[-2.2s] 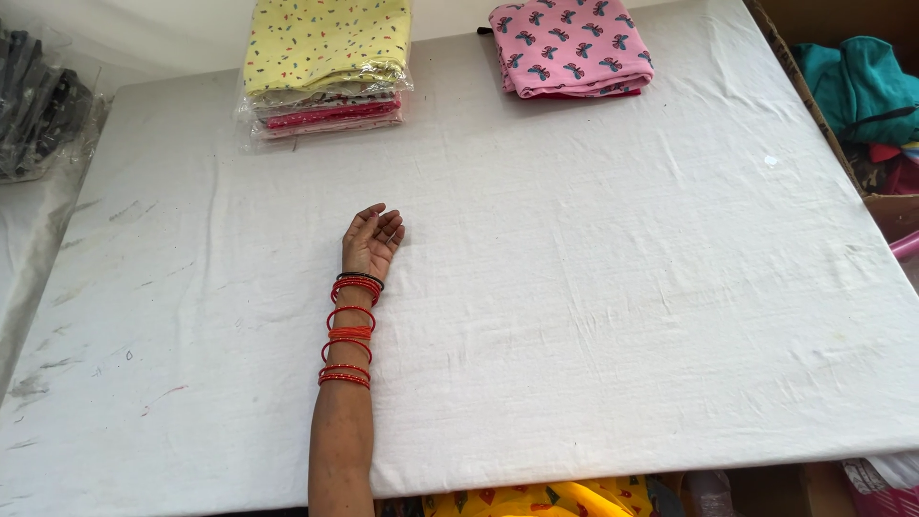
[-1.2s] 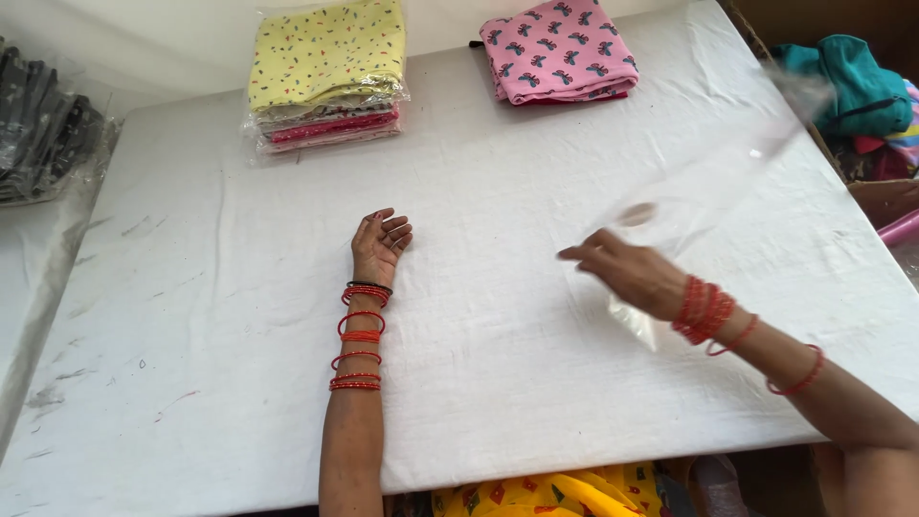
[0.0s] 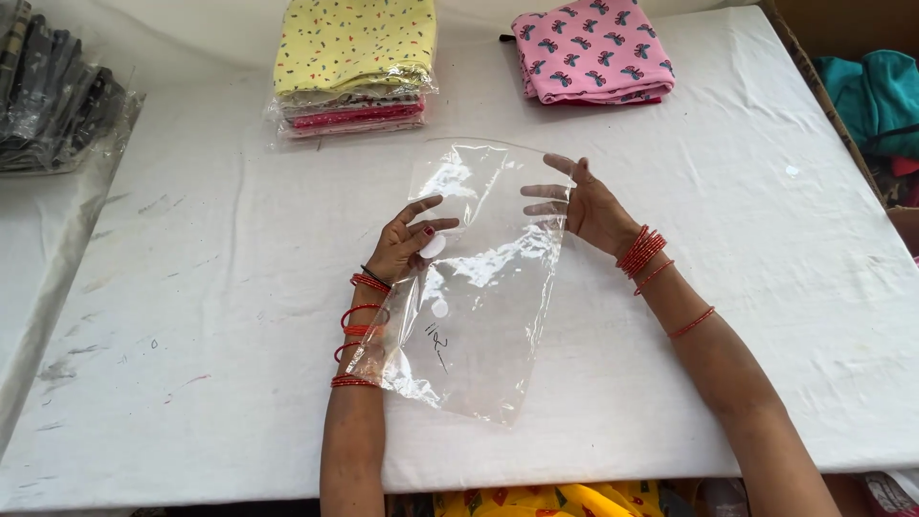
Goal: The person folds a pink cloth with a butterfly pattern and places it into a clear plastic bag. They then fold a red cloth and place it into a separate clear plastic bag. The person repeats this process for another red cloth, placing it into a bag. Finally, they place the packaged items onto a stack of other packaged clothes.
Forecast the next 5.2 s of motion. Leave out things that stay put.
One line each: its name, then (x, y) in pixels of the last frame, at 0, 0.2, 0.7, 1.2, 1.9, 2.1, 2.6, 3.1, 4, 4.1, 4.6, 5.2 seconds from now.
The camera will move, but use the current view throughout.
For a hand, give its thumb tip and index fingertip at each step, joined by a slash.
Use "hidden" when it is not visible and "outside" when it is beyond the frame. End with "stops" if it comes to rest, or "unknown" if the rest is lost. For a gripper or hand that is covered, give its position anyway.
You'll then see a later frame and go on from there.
clear plastic bag: (467, 280) (478, 274) (514, 236) (472, 220) (431, 215) (402, 235) (416, 235) (418, 235) (407, 237) (408, 237) (426, 232) (418, 238)
folded pink butterfly-print cloth: (592, 53) (592, 53) (592, 53) (592, 53) (592, 53) (592, 53) (607, 39) (603, 34) (768, 159) (769, 163) (791, 155) (791, 155)
left hand: (432, 230)/(438, 199) (439, 230)/(443, 204) (432, 276)/(440, 213) (381, 224)/(356, 187) (495, 249)/(481, 218) (466, 241)/(457, 223) (533, 262)/(514, 234) (532, 258)/(514, 236) (524, 253)/(516, 226) (523, 255)/(517, 226) (535, 262)/(517, 244) (541, 269)/(526, 250)
right hand: (580, 163)/(547, 158) (557, 187)/(546, 169) (600, 172)/(598, 153) (576, 180)/(581, 173) (548, 203)/(550, 177) (596, 133)/(609, 116) (658, 52)/(682, 74) (644, 44)/(687, 34) (845, 138)/(865, 122) (870, 155)/outside (653, 60)/(684, 73) (626, 55)/(654, 49)

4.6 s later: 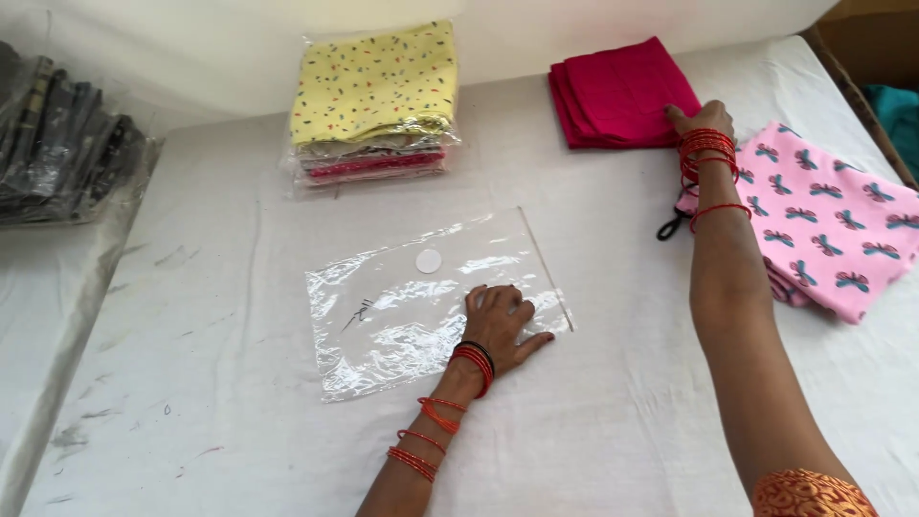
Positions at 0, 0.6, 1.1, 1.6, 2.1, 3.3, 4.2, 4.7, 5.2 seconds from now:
clear plastic bag: (431, 302) (423, 308) (459, 310) (450, 305) (455, 309) (453, 309) (455, 308) (448, 304) (446, 307)
folded magenta cloth: (626, 93) (628, 89) (712, 300) (714, 344) (744, 312) (648, 402) (667, 427) (653, 422) (641, 405)
left hand: (548, 336)/(528, 314) (555, 344)/(538, 320) (537, 328)/(529, 320) (530, 339)/(518, 330) (520, 341)/(526, 330) (517, 372)/(531, 306) (542, 398)/(555, 318) (534, 388)/(553, 318) (541, 395)/(555, 323)
right hand: (668, 110)/(701, 123) (639, 105)/(669, 97) (749, 235)/(742, 231) (720, 309)/(728, 270) (772, 289)/(766, 291) (684, 349)/(670, 347) (660, 401)/(701, 325) (572, 465)/(568, 404) (564, 400)/(567, 382)

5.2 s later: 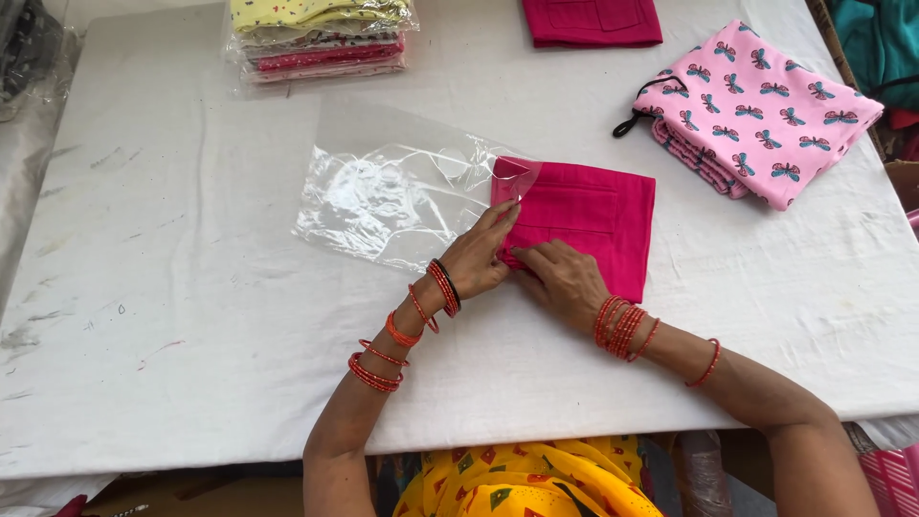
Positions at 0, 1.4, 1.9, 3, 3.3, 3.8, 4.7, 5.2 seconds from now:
clear plastic bag: (409, 190) (418, 193) (424, 190) (415, 183) (414, 184) (405, 196) (402, 178) (387, 159)
folded magenta cloth: (574, 230) (573, 260) (562, 261) (576, 236) (572, 227) (571, 228) (565, 217) (559, 225)
left hand: (498, 270)/(512, 205) (476, 272)/(495, 209) (484, 268)/(496, 213) (482, 236)/(499, 185) (484, 246)/(503, 182) (487, 255)/(508, 203) (480, 248)/(488, 199) (475, 251)/(486, 200)
right hand: (519, 273)/(522, 257) (587, 339)/(556, 335) (589, 253)/(626, 222) (625, 220)/(618, 206) (626, 223)/(624, 201) (565, 299)/(566, 226) (512, 253)/(507, 239) (486, 253)/(488, 237)

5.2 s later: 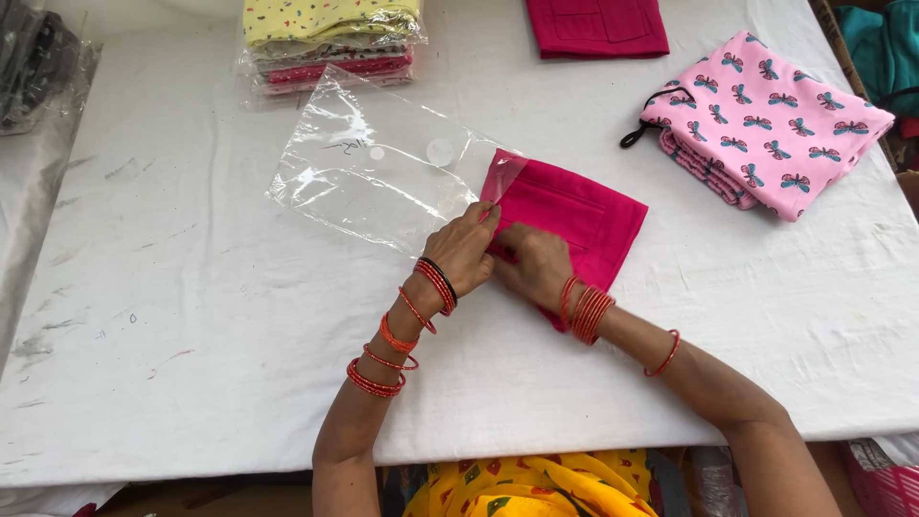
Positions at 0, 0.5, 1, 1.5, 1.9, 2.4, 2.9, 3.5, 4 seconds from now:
clear plastic bag: (391, 169) (389, 170) (403, 169) (413, 180) (410, 176) (421, 176) (411, 181) (420, 233) (413, 187)
folded magenta cloth: (563, 234) (553, 222) (553, 233) (540, 237) (541, 235) (516, 234) (542, 239) (566, 269) (537, 233)
left hand: (479, 261)/(489, 210) (473, 262)/(481, 211) (480, 262)/(484, 206) (499, 191)/(500, 150) (495, 175)/(495, 162) (500, 149)/(499, 141) (510, 151)/(507, 158) (529, 201)/(529, 208) (480, 215)/(477, 188)
right hand: (490, 263)/(492, 246) (503, 280)/(501, 273) (521, 259)/(519, 231) (576, 235)/(585, 212) (573, 234)/(570, 221) (561, 234)/(541, 214) (577, 225)/(573, 202) (599, 253)/(591, 240) (567, 228)/(563, 217)

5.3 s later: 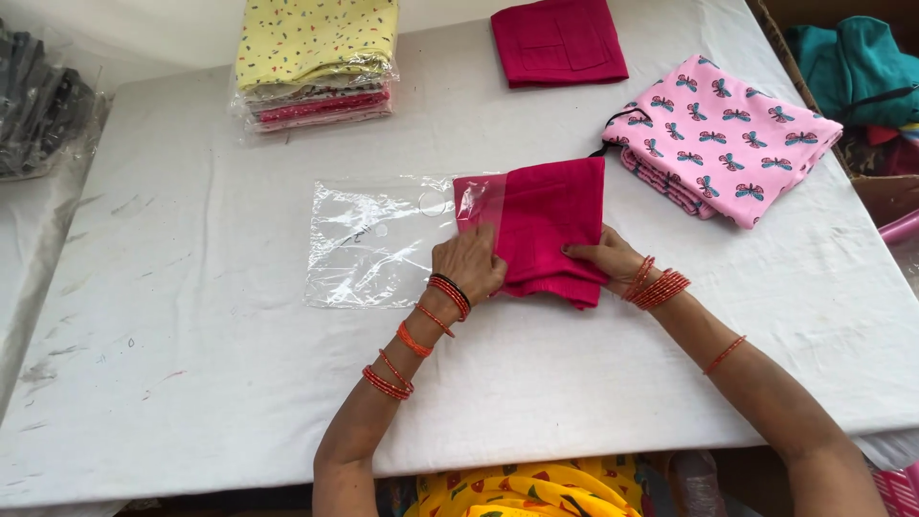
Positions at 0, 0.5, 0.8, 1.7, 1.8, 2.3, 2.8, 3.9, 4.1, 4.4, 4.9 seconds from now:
clear plastic bag: (405, 240) (392, 246) (383, 206) (413, 203) (423, 207) (412, 218) (406, 212) (389, 195) (386, 196) (389, 205) (427, 203)
folded magenta cloth: (531, 230) (517, 249) (505, 246) (520, 218) (533, 221) (525, 227) (500, 226) (477, 241) (467, 239) (468, 240) (502, 218)
left hand: (496, 255)/(487, 246) (481, 201)/(478, 197) (489, 183)/(488, 196) (481, 240)/(473, 242) (498, 245)/(489, 246) (503, 249)/(491, 255) (495, 238)/(489, 240) (490, 186)/(490, 179) (484, 194)/(483, 188) (444, 260)/(428, 246) (470, 259)/(465, 258)
right hand: (561, 248)/(557, 233) (553, 215)/(546, 205) (538, 216)/(518, 197) (536, 247)/(533, 233) (548, 251)/(542, 240) (550, 255)/(553, 226) (523, 253)/(518, 232) (514, 213)/(505, 200) (500, 212)/(494, 200) (500, 251)/(497, 240) (522, 253)/(518, 233)

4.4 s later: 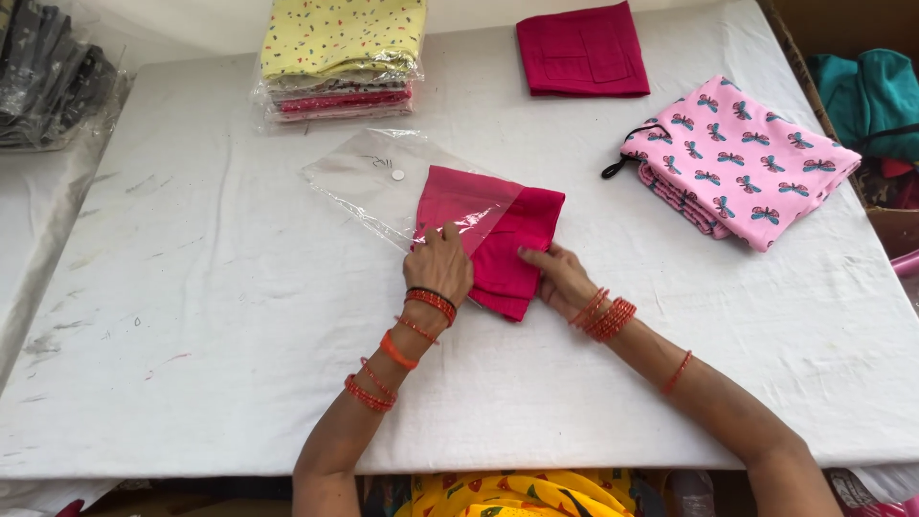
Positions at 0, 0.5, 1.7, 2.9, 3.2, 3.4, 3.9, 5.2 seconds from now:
clear plastic bag: (412, 197) (451, 197) (444, 236) (467, 223) (479, 226) (491, 240) (495, 239) (483, 238)
folded magenta cloth: (488, 237) (524, 217) (515, 237) (472, 218) (470, 208) (462, 207) (455, 197) (459, 205)
left hand: (463, 255)/(448, 240) (489, 256)/(484, 255) (550, 187)/(522, 166) (553, 182)/(549, 180) (563, 204)/(571, 186) (579, 223)/(592, 202) (529, 211)/(530, 201) (449, 217)/(446, 185)
right hand: (520, 249)/(517, 239) (542, 253)/(539, 234) (564, 221)/(551, 217) (525, 214)/(518, 208) (521, 227)/(516, 218) (520, 231)/(516, 217) (529, 244)/(525, 216) (493, 191)/(494, 146)

